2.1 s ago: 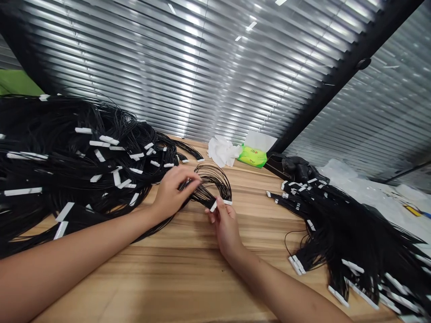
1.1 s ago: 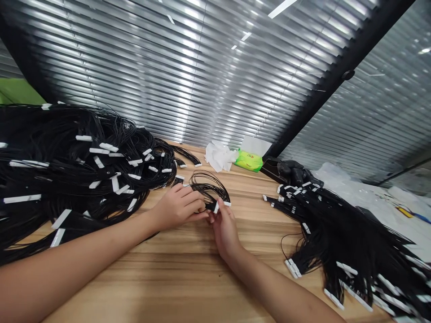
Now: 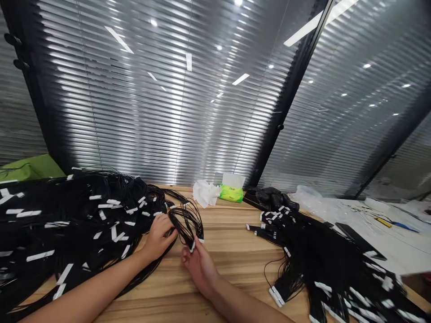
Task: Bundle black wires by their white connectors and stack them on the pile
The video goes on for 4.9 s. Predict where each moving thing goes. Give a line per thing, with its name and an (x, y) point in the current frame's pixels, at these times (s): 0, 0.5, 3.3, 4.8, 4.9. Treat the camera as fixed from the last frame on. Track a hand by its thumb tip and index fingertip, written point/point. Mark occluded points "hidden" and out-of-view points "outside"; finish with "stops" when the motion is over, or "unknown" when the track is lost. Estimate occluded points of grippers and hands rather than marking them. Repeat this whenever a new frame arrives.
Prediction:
left hand: (178, 225)/(180, 228) (180, 218)/(182, 208) (185, 220)/(188, 217) (188, 228)/(185, 229) (188, 227)/(185, 229)
right hand: (196, 233)/(191, 238) (194, 232)/(191, 238) (188, 227)/(185, 240) (194, 223)/(191, 236) (194, 223)/(191, 236)

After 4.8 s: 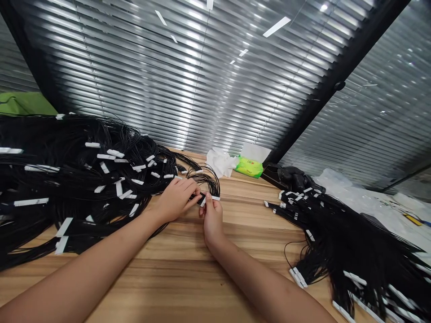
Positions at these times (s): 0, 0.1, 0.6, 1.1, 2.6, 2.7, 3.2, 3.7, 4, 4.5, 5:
black wire bundle with white connectors: (203, 180) (204, 180) (203, 182) (200, 182) (167, 201) (167, 201) (186, 188) (179, 193) (199, 183) (209, 184) (209, 183)
left hand: (200, 194)/(197, 195) (200, 194)/(197, 195) (200, 195)/(195, 196) (188, 180)/(189, 188) (185, 182)/(188, 173) (190, 184)/(194, 180) (198, 184)/(197, 185) unknown
right hand: (208, 190)/(203, 203) (208, 190)/(203, 203) (209, 190)/(206, 205) (209, 189)/(207, 196) (186, 205)/(181, 212) (188, 203)/(183, 210) (199, 195)/(195, 197) (195, 197)/(190, 209) (209, 193)/(203, 206) (213, 192)/(208, 199) (213, 192)/(207, 198)

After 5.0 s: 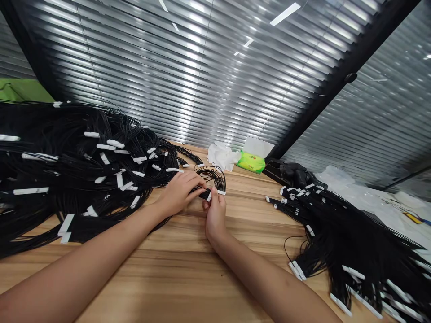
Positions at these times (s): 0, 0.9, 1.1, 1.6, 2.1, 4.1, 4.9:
black wire bundle with white connectors: (210, 177) (207, 177) (207, 177) (207, 178) (204, 181) (185, 181) (191, 179)
left hand: (206, 190)/(209, 189) (206, 190)/(204, 189) (206, 189)/(204, 189) (204, 189)/(199, 190) (194, 182)/(191, 191) (193, 172)/(195, 178) (192, 171)/(191, 170)
right hand: (214, 185)/(208, 192) (213, 184)/(206, 194) (213, 185)/(206, 194) (211, 185)/(206, 195) (215, 183)/(212, 191) (203, 186)/(197, 195) (207, 185)/(197, 192)

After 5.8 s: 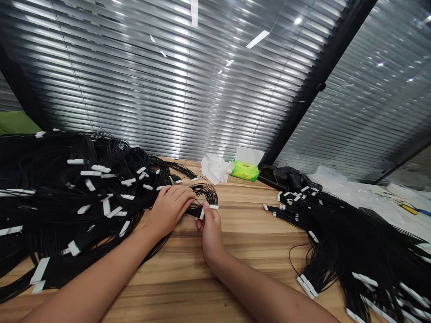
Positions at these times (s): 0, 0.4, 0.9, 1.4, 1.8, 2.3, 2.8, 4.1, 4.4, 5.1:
black wire bundle with white connectors: (202, 196) (196, 200) (192, 203) (194, 202) (196, 195) (195, 196) (199, 200) outside outside hidden
left hand: (192, 198)/(195, 198) (186, 195)/(192, 197) (181, 200)/(190, 201) (179, 200)/(190, 201) (182, 194)/(189, 196) (182, 194)/(189, 197) (190, 200)/(196, 203) (182, 200)/(190, 194) (183, 199)/(191, 198) (193, 198)/(194, 198)

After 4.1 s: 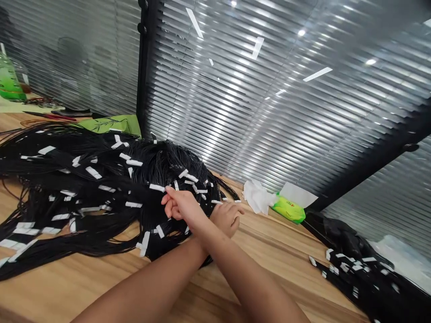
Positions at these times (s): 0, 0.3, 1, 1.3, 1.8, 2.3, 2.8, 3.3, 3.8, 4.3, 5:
black wire bundle with white connectors: hidden hidden (408, 317) outside outside (271, 207) (247, 200) (263, 227) (250, 220) (259, 227) (281, 245)
left hand: (235, 216)/(244, 214) (237, 216)/(243, 218) (244, 219)/(243, 218) (244, 217)/(243, 215) (246, 216)/(244, 214) (259, 231)/(251, 235) (243, 201)/(243, 212) (256, 210)/(250, 219) (249, 204)/(247, 213) (260, 217)/(259, 220) unknown
right hand: (168, 178)/(159, 204) (187, 210)/(195, 219) (373, 280)/(384, 286) (407, 313)/(416, 319) outside (298, 203)/(269, 197) (312, 235)/(297, 221) (255, 252)/(244, 253) (239, 247)/(232, 246) (244, 249)/(237, 251) (244, 255)/(243, 248)

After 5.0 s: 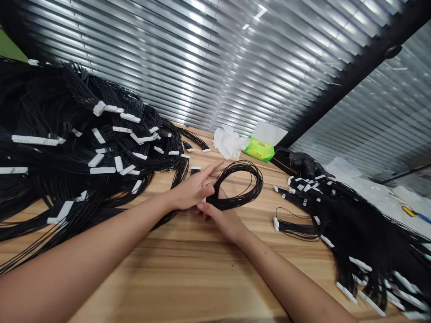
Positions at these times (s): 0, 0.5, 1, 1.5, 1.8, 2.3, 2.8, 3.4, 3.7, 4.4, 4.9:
black wire bundle with white connectors: (238, 183) (224, 180) (213, 158) (210, 165) (209, 166) (202, 159) (227, 153) (222, 150) (214, 153) (230, 152) (222, 155)
right hand: (198, 202)/(200, 195) (205, 193)/(206, 191) (223, 175)/(215, 179) (215, 187)/(198, 197) (212, 189)/(201, 199) (206, 187)/(200, 191) (225, 176)/(221, 179) (222, 179)/(220, 185) (218, 181)/(216, 187) (229, 176)/(225, 182) (224, 177)/(222, 183)

